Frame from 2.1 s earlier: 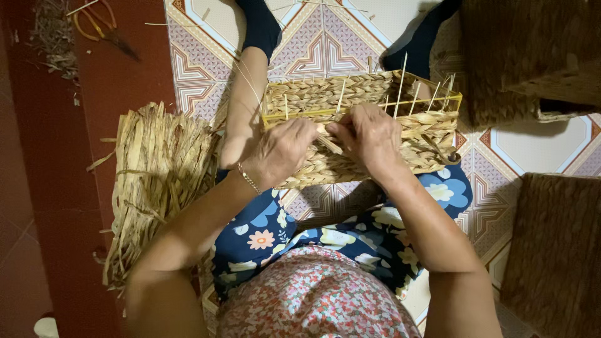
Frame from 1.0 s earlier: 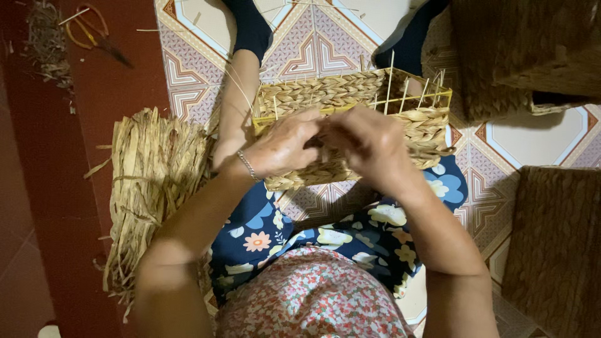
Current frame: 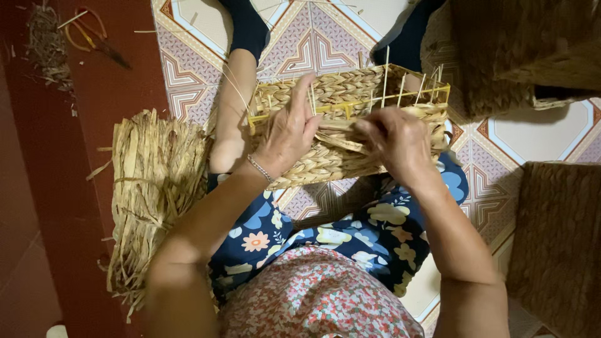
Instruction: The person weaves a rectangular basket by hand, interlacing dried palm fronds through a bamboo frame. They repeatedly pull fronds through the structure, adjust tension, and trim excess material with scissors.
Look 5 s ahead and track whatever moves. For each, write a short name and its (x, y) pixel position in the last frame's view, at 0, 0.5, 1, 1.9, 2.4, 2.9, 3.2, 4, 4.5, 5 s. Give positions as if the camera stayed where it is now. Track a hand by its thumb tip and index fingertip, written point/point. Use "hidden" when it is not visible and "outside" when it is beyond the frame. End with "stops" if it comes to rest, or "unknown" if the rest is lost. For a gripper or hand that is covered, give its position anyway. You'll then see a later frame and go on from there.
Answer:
long golden dried frond: hidden hidden hidden hidden hidden hidden hidden (271, 177) (487, 171) (440, 147)
grayish tan dried frond: (376, 137) (405, 111) (412, 111) (417, 120) (385, 134) (385, 125) (385, 125) (385, 125) (385, 125) hidden
left hand: (317, 116)/(309, 76) (325, 112)/(319, 121) (318, 142)/(335, 119) (329, 131)/(326, 126) (218, 78)/(212, 66) (180, 155)/(169, 154) (181, 154)/(172, 158) (266, 175)/(265, 166) (164, 159)/(158, 144) (324, 125)/(321, 97)
right hand: (356, 122)/(364, 123) (346, 151)/(344, 138) (341, 125)/(337, 122) (342, 112)/(358, 111) (418, 126)/(435, 123) (439, 115)/(453, 120) (436, 119)/(451, 122) (287, 174)/(283, 169) outside (381, 127)/(385, 125)

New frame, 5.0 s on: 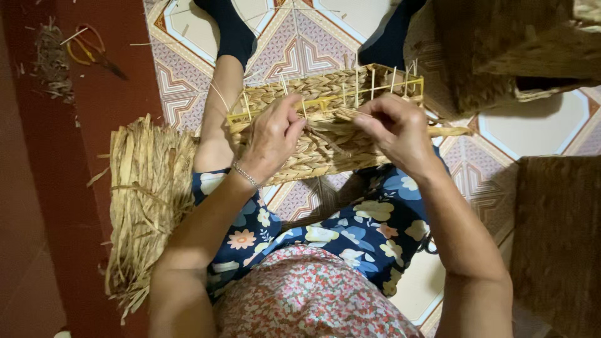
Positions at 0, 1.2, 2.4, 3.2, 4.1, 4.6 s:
long golden dried frond: (399, 125) (391, 124) (390, 111) stops
grayish tan dried frond: hidden hidden (387, 77) (299, 78) (311, 110) (319, 136)
left hand: (304, 119)/(299, 91) (304, 115)/(307, 88) (310, 121)/(315, 114) (308, 94)/(305, 95) (303, 124)/(316, 120) (310, 119)/(326, 121)
right hand: (359, 118)/(363, 116) (360, 121)/(365, 121) (330, 121)/(320, 106) (316, 137)/(309, 119) (315, 142)/(322, 121) (311, 150)/(316, 139)

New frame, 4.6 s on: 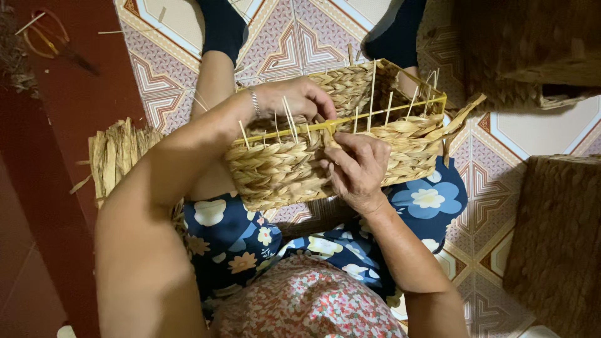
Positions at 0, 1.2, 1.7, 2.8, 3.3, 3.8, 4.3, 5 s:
long golden dried frond: (413, 134) (413, 134) (413, 134) (413, 134) (413, 134) (413, 134) (416, 144) (476, 142)
grayish tan dried frond: (328, 137) hidden hidden (347, 104) (387, 127) (394, 132) (384, 131) hidden
left hand: (318, 119)/(335, 121) (335, 118)/(326, 127) (350, 124)/(349, 116) (339, 117)/(366, 89) (343, 127)/(368, 94) (348, 130)/(343, 124) (346, 126)/(348, 108) (336, 141)/(358, 119)
right hand: (323, 157)/(330, 148) (327, 154)/(330, 139) (349, 165)/(350, 157) (363, 106)/(360, 105) (394, 124)/(399, 119) (405, 136)/(414, 138) (385, 149)/(393, 136) (374, 125)/(387, 117)

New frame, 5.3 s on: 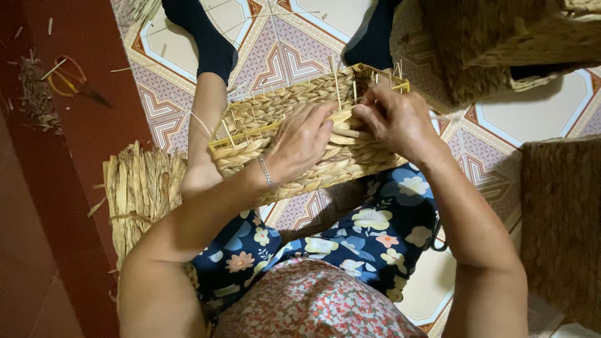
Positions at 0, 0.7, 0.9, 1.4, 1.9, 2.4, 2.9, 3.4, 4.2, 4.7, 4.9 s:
long golden dried frond: (362, 116) (384, 115) (430, 115) (424, 101) (426, 94) hidden hidden hidden hidden hidden hidden
left hand: (334, 122)/(331, 107) (323, 113)/(320, 108) (328, 118)/(319, 98) (326, 118)/(318, 103) (330, 115)/(319, 103) (311, 107)/(321, 104) (342, 131)/(334, 121) (345, 122)/(337, 110) (328, 115)/(322, 102) (332, 110)/(327, 107) (318, 130)/(319, 90)
right hand: (354, 108)/(365, 105) (364, 132)/(377, 125) (414, 117)/(430, 112) (355, 142)/(353, 129) (346, 113)/(365, 108) (366, 110)/(372, 102) (354, 100)/(364, 98) (358, 98)/(362, 103) (354, 122)/(374, 119) (370, 108)/(402, 106) (372, 105)/(402, 108)

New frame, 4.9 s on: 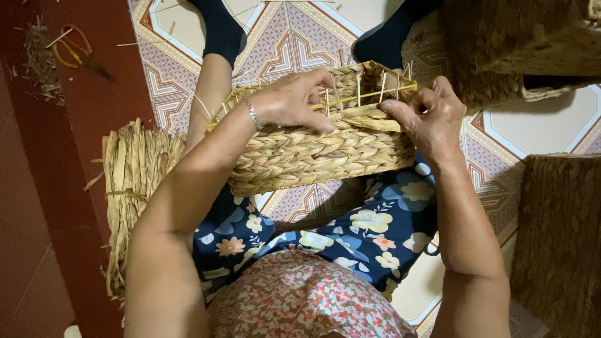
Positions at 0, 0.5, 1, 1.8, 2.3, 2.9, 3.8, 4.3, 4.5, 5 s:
rectangular woven basket: (316, 130) (317, 131) (306, 130) (293, 145) (284, 136) (289, 140) (282, 142) (287, 143) (286, 142) (285, 138)
left hand: (327, 127)/(331, 87) (317, 128)/(322, 110) (219, 159)/(186, 132) (253, 138)/(245, 121) (318, 121)/(319, 114) (316, 136)/(314, 113) (315, 153)/(323, 112) (323, 148)/(322, 144) (322, 133)/(318, 134) (313, 124)/(324, 120)
right hand: (384, 106)/(413, 111) (382, 105)/(411, 116) (378, 103)/(405, 113) (381, 148)/(396, 157) (389, 172)/(397, 179) (350, 160)/(356, 148) (333, 131)/(338, 128) (341, 143)/(362, 144) (341, 149)/(362, 156) (351, 170)/(360, 163)

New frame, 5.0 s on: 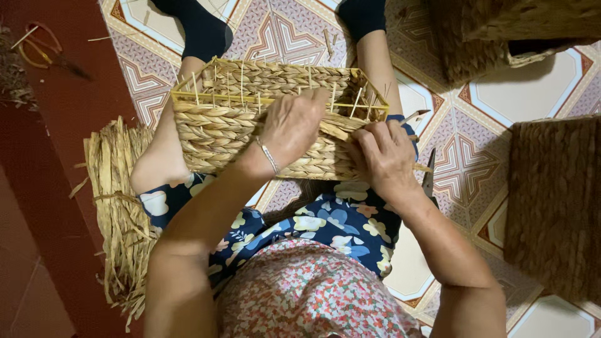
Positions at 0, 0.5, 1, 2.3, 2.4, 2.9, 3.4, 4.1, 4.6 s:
rectangular woven basket: (278, 118) (283, 121) (280, 124) (279, 124) (280, 124) (275, 123) (273, 123) (267, 113) (298, 103)
left hand: (306, 103)/(316, 98) (320, 138)/(338, 124) (327, 125)/(327, 120) (351, 117)/(352, 113) (350, 120)/(351, 112) (341, 113)/(342, 106) (348, 114)/(354, 106) (87, 138)/(86, 125) (125, 165)/(125, 167)
right hand: (348, 146)/(358, 138) (344, 125)/(348, 112) (349, 121)/(373, 120) (370, 112)/(374, 107) (366, 118)/(379, 113) (370, 134)/(382, 133) (368, 145)/(381, 137) (382, 127)/(385, 118) (405, 118)/(415, 115)

